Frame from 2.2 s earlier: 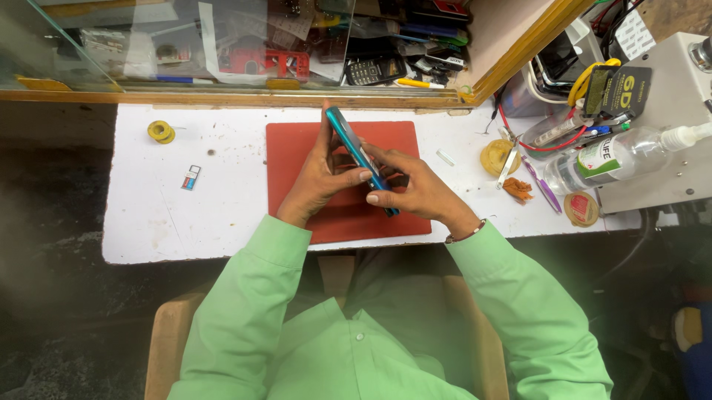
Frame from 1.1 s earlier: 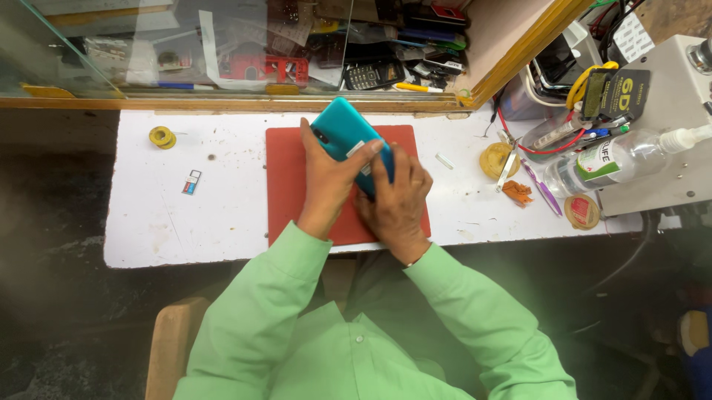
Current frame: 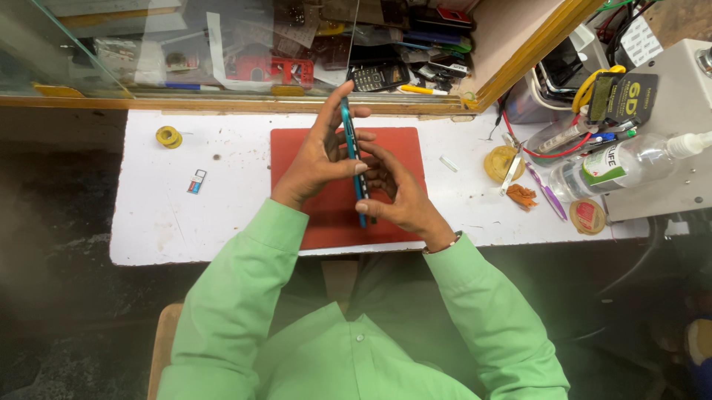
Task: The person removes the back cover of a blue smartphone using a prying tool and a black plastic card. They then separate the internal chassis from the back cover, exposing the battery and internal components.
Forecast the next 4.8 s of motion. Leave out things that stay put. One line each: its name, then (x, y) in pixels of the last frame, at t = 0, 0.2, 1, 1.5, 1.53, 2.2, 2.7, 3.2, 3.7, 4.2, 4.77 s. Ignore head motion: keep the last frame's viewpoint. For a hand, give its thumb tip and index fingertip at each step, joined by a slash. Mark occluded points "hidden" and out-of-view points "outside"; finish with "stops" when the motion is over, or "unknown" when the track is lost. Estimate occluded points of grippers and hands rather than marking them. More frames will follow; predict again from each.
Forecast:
smartphone chassis with screen and battery: (358, 162) (357, 163) (359, 135) (361, 132) (361, 132) (363, 134) (360, 134) (358, 140) (352, 144) (363, 152) (354, 155)
blue phone back cover: (353, 162) (349, 163) (342, 120) (343, 112) (343, 112) (346, 111) (344, 105) (340, 110) (330, 119) (345, 129) (335, 128)
left hand: (362, 169)/(348, 84) (356, 176)/(351, 80) (334, 128)/(340, 109) (339, 132)/(338, 112) (338, 131)/(337, 111) (337, 119)/(340, 119) (333, 118)/(340, 103) (329, 123)/(331, 107) (324, 128)/(327, 121) (332, 141)/(337, 138) (322, 143)/(328, 127)
right hand: (360, 206)/(362, 144) (351, 214)/(359, 138) (338, 187)/(379, 118) (332, 186)/(378, 121) (332, 185)/(377, 122) (326, 175)/(378, 120) (318, 177)/(375, 121) (319, 180)/(379, 125) (334, 192)/(372, 131) (350, 191)/(386, 129) (348, 192)/(375, 128)

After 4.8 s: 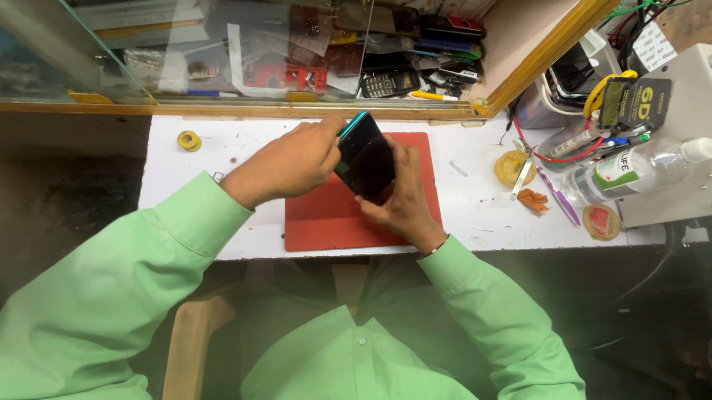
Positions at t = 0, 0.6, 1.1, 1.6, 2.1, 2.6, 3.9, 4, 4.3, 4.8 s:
smartphone chassis with screen and battery: (365, 159) (378, 177) (372, 184) (369, 192) (368, 195) (372, 196) (363, 158) (365, 159) (368, 161) (373, 155)
blue phone back cover: (347, 133) (372, 156) (369, 164) (366, 173) (368, 183) (373, 181) (354, 178) stops
left hand: (335, 147)/(340, 132) (342, 169)/(344, 162) (337, 174)/(339, 168) (332, 184)/(330, 184) (323, 206)/(319, 201) (322, 208)/(317, 202) (309, 129)/(331, 111) (321, 141)/(332, 110) (317, 143)/(332, 118) (309, 141)/(334, 120)
right hand: (359, 195)/(386, 133) (406, 196)/(394, 151) (399, 202)/(386, 158) (401, 197)/(378, 166) (388, 195)/(362, 180) (387, 199)/(362, 185) (384, 198)/(357, 137) (382, 200)/(354, 138) (383, 192)/(357, 148) (390, 183)/(362, 145)

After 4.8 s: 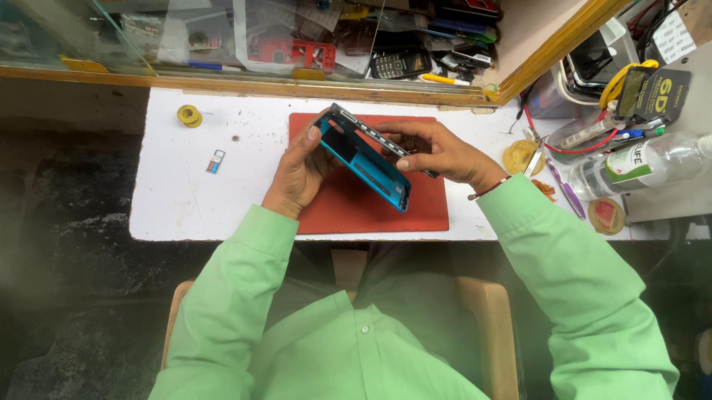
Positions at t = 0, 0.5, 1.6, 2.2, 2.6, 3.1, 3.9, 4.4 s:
smartphone chassis with screen and battery: (380, 139) (389, 131) (414, 148) (418, 158) (420, 157) (397, 168) (376, 165) (378, 170)
blue phone back cover: (363, 162) (363, 164) (337, 167) (322, 169) (292, 167) (170, 166) (261, 161) (255, 153)
left hand: (315, 120)/(340, 101) (312, 120)/(341, 105) (290, 97)/(358, 106) (277, 100)/(344, 110) (238, 95)/(311, 101) (125, 78)/(167, 92) (246, 103)/(229, 87) (305, 216)/(298, 191)
right hand: (396, 168)/(369, 128) (409, 155)/(383, 122) (449, 159)/(400, 149) (455, 169)/(405, 156) (455, 168)/(405, 154) (414, 174)/(397, 162) (392, 175)/(383, 154) (401, 174)/(388, 149)

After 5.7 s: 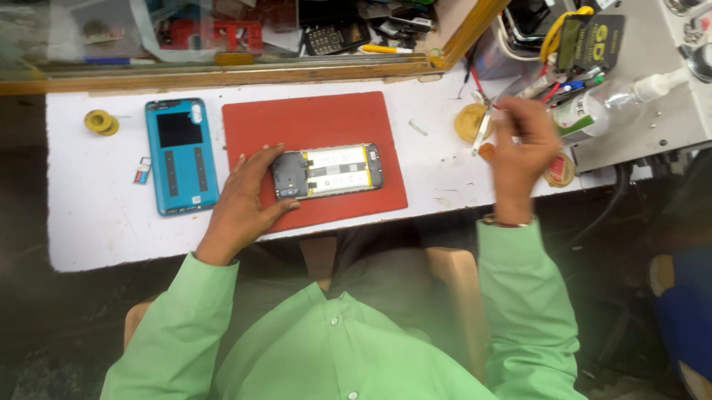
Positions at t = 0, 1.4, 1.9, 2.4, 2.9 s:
purple toothbrush: (519, 148) (519, 148) (519, 148) (519, 148) (473, 132)

